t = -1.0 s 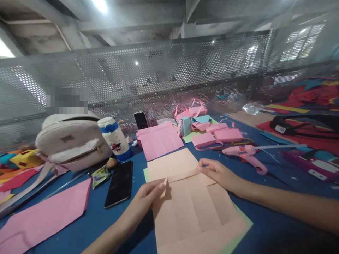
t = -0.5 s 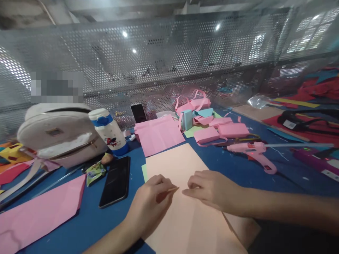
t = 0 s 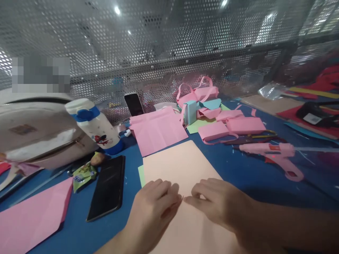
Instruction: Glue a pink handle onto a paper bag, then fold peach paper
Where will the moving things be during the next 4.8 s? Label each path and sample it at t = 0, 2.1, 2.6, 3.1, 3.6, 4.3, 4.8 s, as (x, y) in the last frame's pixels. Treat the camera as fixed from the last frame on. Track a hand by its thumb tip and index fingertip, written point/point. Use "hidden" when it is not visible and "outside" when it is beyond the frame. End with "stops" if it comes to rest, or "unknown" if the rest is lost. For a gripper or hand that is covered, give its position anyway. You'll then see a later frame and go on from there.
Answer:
creased peach paper sheet: (193, 231) (197, 240) (199, 252) (205, 252) outside (210, 245) (217, 242)
left hand: (177, 195)/(178, 202) (177, 245)/(186, 225) (175, 248)/(187, 227) (175, 248)/(187, 226) (179, 235)/(192, 217) (192, 250)/(199, 217) outside/(210, 216)
right hand: (193, 197)/(189, 201) (188, 209)/(166, 205) (181, 208)/(161, 208) (202, 200)/(185, 195) outside (227, 221)/(209, 211) (229, 222)/(209, 197)

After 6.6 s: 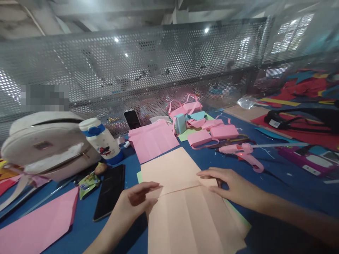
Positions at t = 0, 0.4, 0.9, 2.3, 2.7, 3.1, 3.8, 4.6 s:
creased peach paper sheet: (191, 219) (192, 223) (188, 224) (180, 217) (180, 209) (185, 209) (177, 206) (175, 200)
right hand: (211, 186)/(197, 176) (208, 181)/(199, 182) (206, 180)/(198, 184) (185, 183)/(188, 182) (186, 181)/(183, 184) (187, 181)/(178, 189) (181, 173)/(187, 182) (182, 169)/(187, 169)

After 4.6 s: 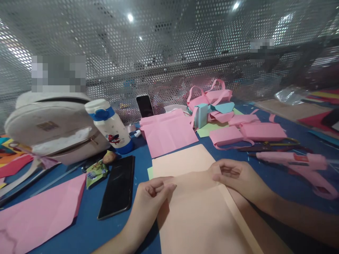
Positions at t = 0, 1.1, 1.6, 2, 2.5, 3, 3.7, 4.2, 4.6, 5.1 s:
creased peach paper sheet: (199, 219) (205, 228) (203, 223) (202, 221) (202, 221) (204, 233) (204, 241) (197, 236) (199, 236) (202, 237)
left hand: (177, 183)/(176, 187) (179, 190)/(180, 178) (179, 190)/(179, 179) (178, 187)/(177, 178) (179, 188)/(176, 176) (181, 191)/(176, 169) (176, 199)/(178, 199) (174, 199)/(179, 205) (174, 199)/(190, 202) (180, 206)/(194, 207)
right hand: (210, 177)/(214, 175) (212, 173)/(205, 169) (212, 174)/(205, 167) (215, 166)/(218, 174) (216, 168)/(210, 170) (202, 182)/(199, 180) (194, 185)/(192, 190) (219, 191)/(220, 197) (223, 191)/(218, 198) (228, 199)/(218, 201)

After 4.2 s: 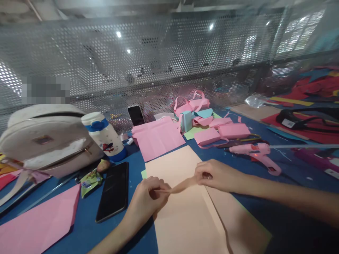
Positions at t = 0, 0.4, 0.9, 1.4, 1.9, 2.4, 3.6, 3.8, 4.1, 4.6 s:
creased peach paper sheet: (185, 219) (187, 218) (189, 217) (189, 221) (188, 215) (189, 216) (191, 220) (191, 223) (191, 221) (190, 215)
left hand: (165, 192)/(170, 196) (166, 192)/(179, 193) (171, 197)/(182, 196) (169, 206)/(182, 200) (179, 215)/(183, 193) (178, 211)/(182, 200) (173, 198)/(179, 192) (168, 191)/(176, 189) (166, 188)/(174, 189) (166, 187)/(171, 186)
right hand: (202, 181)/(202, 185) (204, 181)/(201, 188) (208, 186)/(201, 189) (199, 211)/(181, 199) (198, 206)/(182, 199) (202, 206)/(183, 199) (194, 190)/(189, 191) (191, 184)/(188, 179) (189, 181)/(187, 174) (191, 177)/(192, 170)

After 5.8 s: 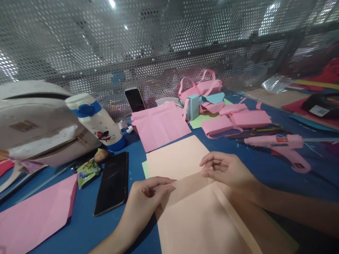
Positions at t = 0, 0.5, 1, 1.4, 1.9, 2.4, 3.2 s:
creased peach paper sheet: (197, 217) (198, 221) (203, 230) (209, 246) (204, 242) (206, 242) (211, 245)
left hand: (173, 185)/(176, 185) (169, 185)/(175, 188) (172, 187)/(177, 190) (170, 192)/(177, 194) (168, 192)/(175, 193) (167, 207)/(165, 212) (181, 222)/(189, 218)
right hand: (201, 172)/(201, 167) (202, 174)/(203, 176) (200, 175)/(198, 179) (187, 185)/(183, 190) (215, 182)/(214, 188) (215, 184)/(214, 190) (221, 201)/(209, 197)

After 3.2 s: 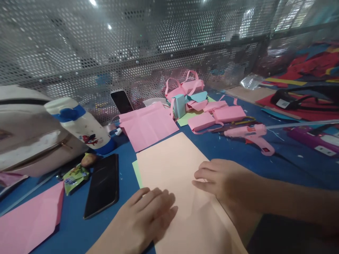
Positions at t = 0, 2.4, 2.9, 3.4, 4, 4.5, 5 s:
creased peach paper sheet: (195, 224) (192, 228) (199, 223) (203, 223) (186, 224) (172, 197) (174, 181)
right hand: (203, 187)/(194, 186) (168, 230)/(153, 204) (205, 201)/(191, 181) (206, 196)/(196, 177) (199, 174)/(205, 180) (211, 178)/(202, 173) (206, 181)/(208, 177)

